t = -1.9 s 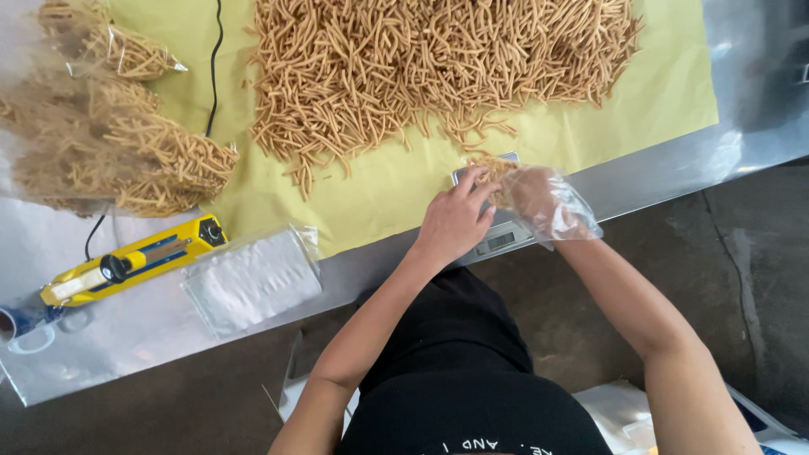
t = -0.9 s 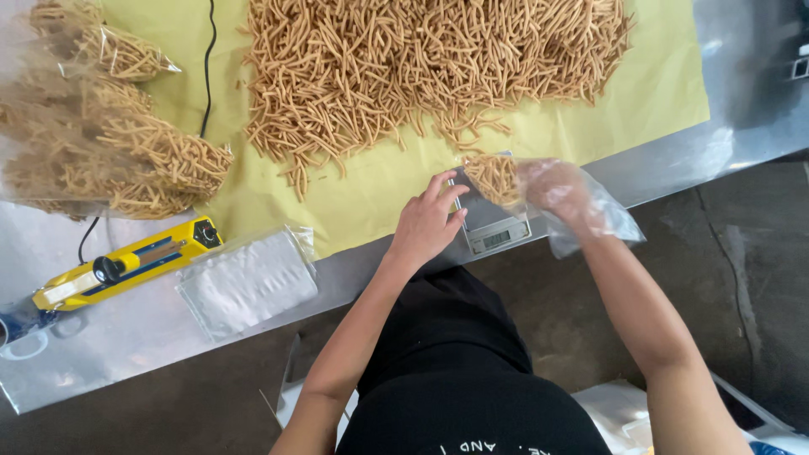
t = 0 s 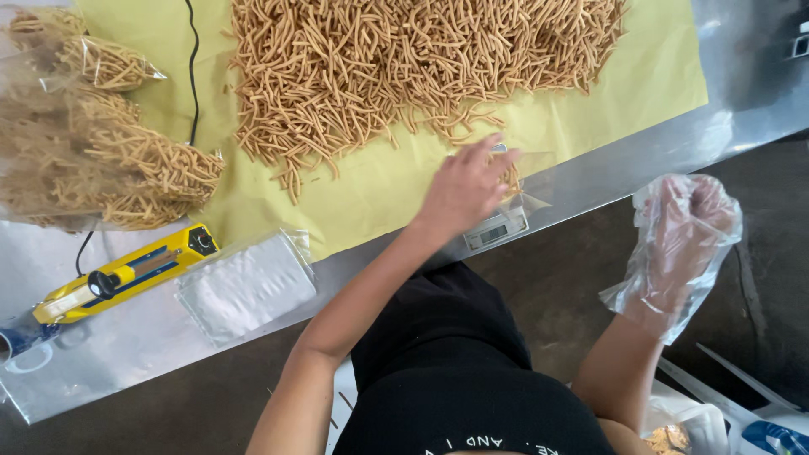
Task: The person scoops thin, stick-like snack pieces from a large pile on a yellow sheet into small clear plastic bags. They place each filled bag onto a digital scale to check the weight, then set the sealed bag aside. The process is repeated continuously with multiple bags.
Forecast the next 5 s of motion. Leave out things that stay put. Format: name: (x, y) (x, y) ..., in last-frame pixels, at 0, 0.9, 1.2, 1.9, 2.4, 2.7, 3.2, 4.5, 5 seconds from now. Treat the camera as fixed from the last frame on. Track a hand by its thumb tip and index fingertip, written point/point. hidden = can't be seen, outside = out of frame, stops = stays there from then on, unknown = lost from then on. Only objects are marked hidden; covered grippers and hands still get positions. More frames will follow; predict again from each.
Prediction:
clear plastic bag of snack sticks: (511, 179) (242, 198) outside outside hidden hidden hidden hidden hidden
clear plastic bag of snack sticks: hidden hidden hidden hidden hidden hidden (232, 274) (332, 79) (338, 79)
handful of snack sticks: hidden hidden hidden hidden hidden hidden hidden (456, 52) outside
left hand: (503, 187)/(514, 154) (202, 190)/(218, 163) outside outside (306, 260)/(298, 258) (301, 251)/(291, 257) (281, 259)/(275, 256) (378, 89)/(370, 43) (390, 76)/(384, 35)
right hand: (672, 180)/(670, 187) (477, 120)/(482, 106) (427, 119)/(428, 108) (396, 133)/(395, 119) (385, 162)/(385, 147) (403, 172)/(404, 156) (478, 141)/(480, 137) (467, 31)/(452, 31) outside

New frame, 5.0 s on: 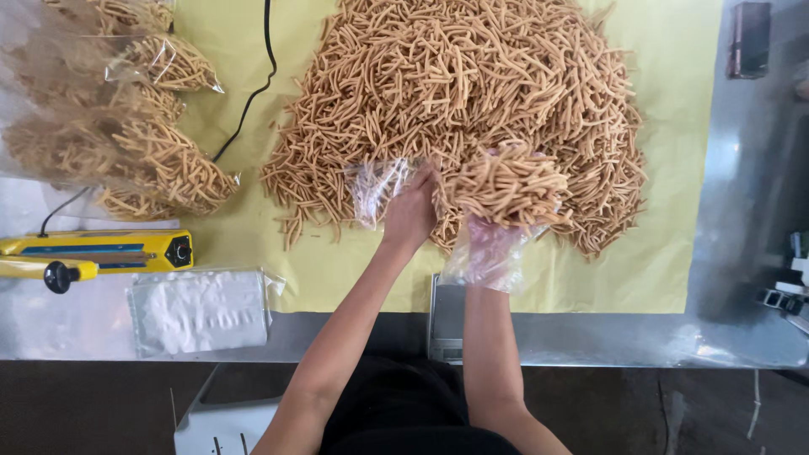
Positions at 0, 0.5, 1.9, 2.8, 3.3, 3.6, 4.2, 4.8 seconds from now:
clear plastic bag of snack sticks: (380, 188) (382, 175) (370, 180) (377, 186) (358, 190) (379, 182) (364, 194) (364, 226)
handful of snack sticks: (508, 186) (441, 213) hidden hidden hidden hidden hidden hidden
handful of snack sticks: hidden hidden hidden (446, 184) (456, 185) (422, 180) (353, 217) hidden
left hand: (426, 204)/(434, 172) (420, 234)/(400, 175) (357, 225)/(328, 166) (359, 206)/(348, 149) (345, 208)/(368, 149) (348, 212)/(356, 170) (344, 246)/(328, 194) (334, 293)/(322, 243)
right hand: (528, 188)/(517, 166) (497, 220)/(489, 175) (536, 249)/(514, 251) (481, 184)/(458, 158) (511, 179)/(467, 141) (481, 182)/(434, 142) (399, 177)/(391, 176) (478, 241)/(483, 230)

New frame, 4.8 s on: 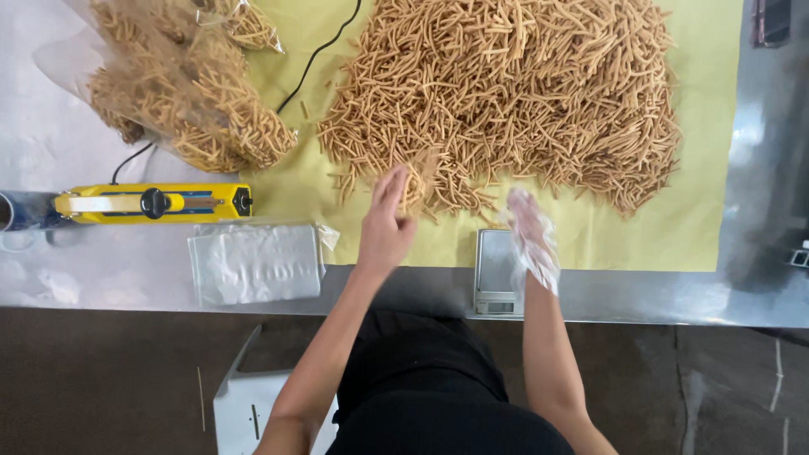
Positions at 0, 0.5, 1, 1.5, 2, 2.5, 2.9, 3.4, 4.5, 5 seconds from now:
clear plastic bag of snack sticks: (415, 183) (416, 227) (576, 270) (547, 258) (558, 257) stops
left hand: (407, 220)/(404, 166) (426, 260)/(437, 217) (539, 289)/(572, 253) (545, 289)/(565, 264) (551, 289)/(558, 268) (362, 266)/(361, 246) (384, 276)/(386, 259) (430, 266)/(433, 248) (437, 265)/(440, 248) (403, 273)/(404, 256)
right hand: (521, 201)/(523, 194) (540, 255)/(534, 252) (587, 293)/(583, 291) (536, 317)/(533, 314) (466, 299)/(471, 277) (457, 204)/(485, 187) (445, 184)/(448, 183) (541, 210)/(537, 207) (494, 232)/(504, 216) (480, 228)/(482, 214)

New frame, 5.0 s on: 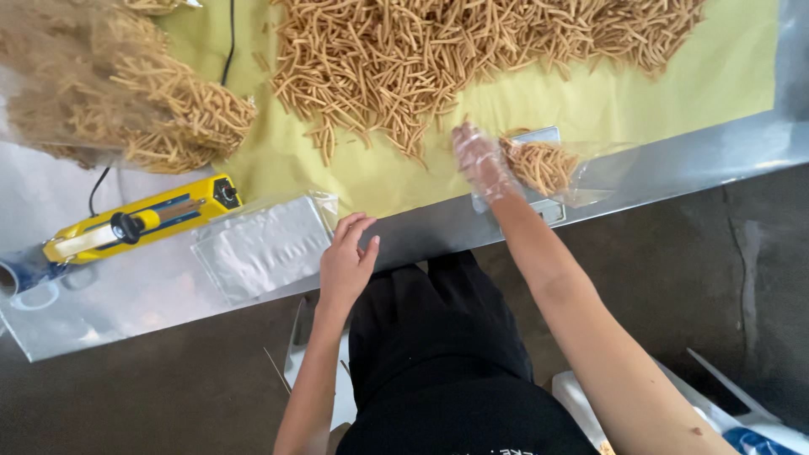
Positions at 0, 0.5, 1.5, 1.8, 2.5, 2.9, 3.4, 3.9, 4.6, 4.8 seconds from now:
clear plastic bag of snack sticks: (544, 167) (544, 167) (521, 159) (311, 66) (85, 43) (103, 44) stops
clear plastic bag of snack sticks: hidden hidden hidden hidden hidden hidden (242, 248) (218, 263) (263, 115) (277, 121)
handful of snack sticks: hidden hidden hidden hidden hidden hidden hidden hidden (393, 44) (399, 26)
left hand: (378, 239)/(373, 219) (389, 236)/(385, 213) (487, 154)/(534, 127) (266, 35)/outside (96, 63)/(63, 47) (310, 226)/(301, 227) (293, 238)/(292, 234) (229, 268)/(231, 266) (294, 148)/(287, 97) (325, 122)/(319, 79)
right hand: (464, 147)/(461, 130) (412, 166)/(408, 159) (439, 225)/(431, 207) (415, 206)/(399, 187) (390, 197)/(387, 177) (393, 196)/(393, 175) (402, 174)/(396, 170) (389, 107)/(357, 116) (413, 45)/(377, 35) (432, 23)/(394, 11)

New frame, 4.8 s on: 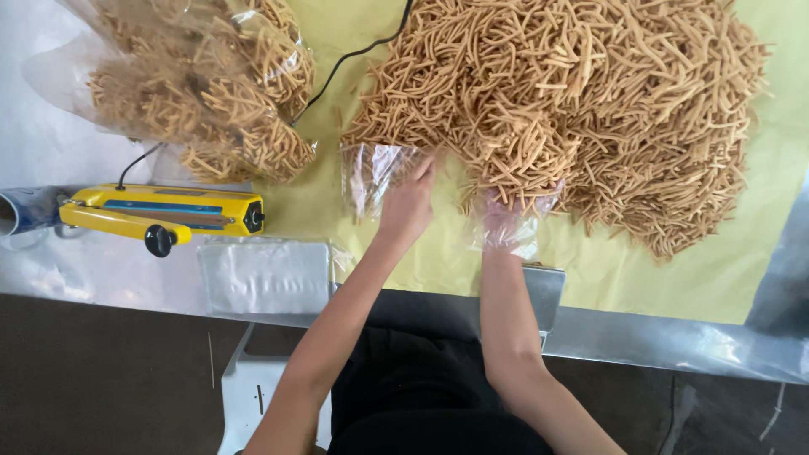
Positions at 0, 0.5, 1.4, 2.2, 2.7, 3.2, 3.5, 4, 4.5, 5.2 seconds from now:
clear plastic bag of snack sticks: (377, 177) (418, 150) (470, 188) (450, 191) (454, 186) (442, 187) (441, 189) (437, 203) (552, 301) (538, 299)
handful of snack sticks: hidden hidden hidden (517, 176) (532, 218) hidden hidden hidden hidden hidden
left hand: (418, 197)/(431, 160) (464, 200)/(465, 138) (453, 213)/(461, 162) (431, 229)/(438, 180) (467, 231)/(467, 180) (442, 239)/(443, 196) (434, 188)/(451, 184) (464, 237)/(480, 217) (558, 329)/(589, 306) (568, 337)/(587, 319)
right hand: (551, 172)/(522, 144) (567, 181)/(560, 154) (547, 229)/(501, 221) (545, 182)/(528, 167) (568, 217)/(555, 197) (557, 156)/(549, 141) (520, 226)/(514, 213) (514, 261)/(510, 255) (596, 345)/(589, 336) (627, 381)/(631, 373)

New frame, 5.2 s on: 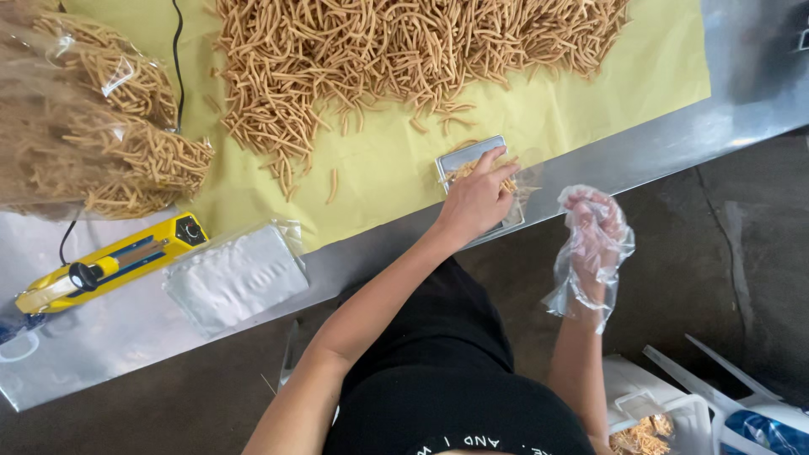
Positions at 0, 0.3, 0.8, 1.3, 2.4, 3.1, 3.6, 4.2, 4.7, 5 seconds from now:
clear plastic bag of snack sticks: (490, 179) (485, 179) (479, 167) (480, 187) (482, 191) (476, 180) (481, 182) (481, 182) (472, 172) (478, 174)
left hand: (505, 192)/(517, 165) (454, 179)/(455, 158) (414, 197)/(413, 180) (420, 200)/(418, 183) (418, 210)/(420, 192) (424, 208)/(424, 194) (409, 205)/(409, 188) (421, 210)/(422, 192) (530, 192)/(534, 175) (537, 189)/(535, 181)
right hand: (581, 202)/(584, 194) (565, 175)/(561, 160) (513, 162)/(515, 155) (497, 198)/(494, 186) (643, 196)/(632, 183) (492, 181)/(497, 178) (530, 174)/(538, 177) (615, 112)/(592, 50) (622, 182)/(632, 173) (610, 173)/(612, 174)

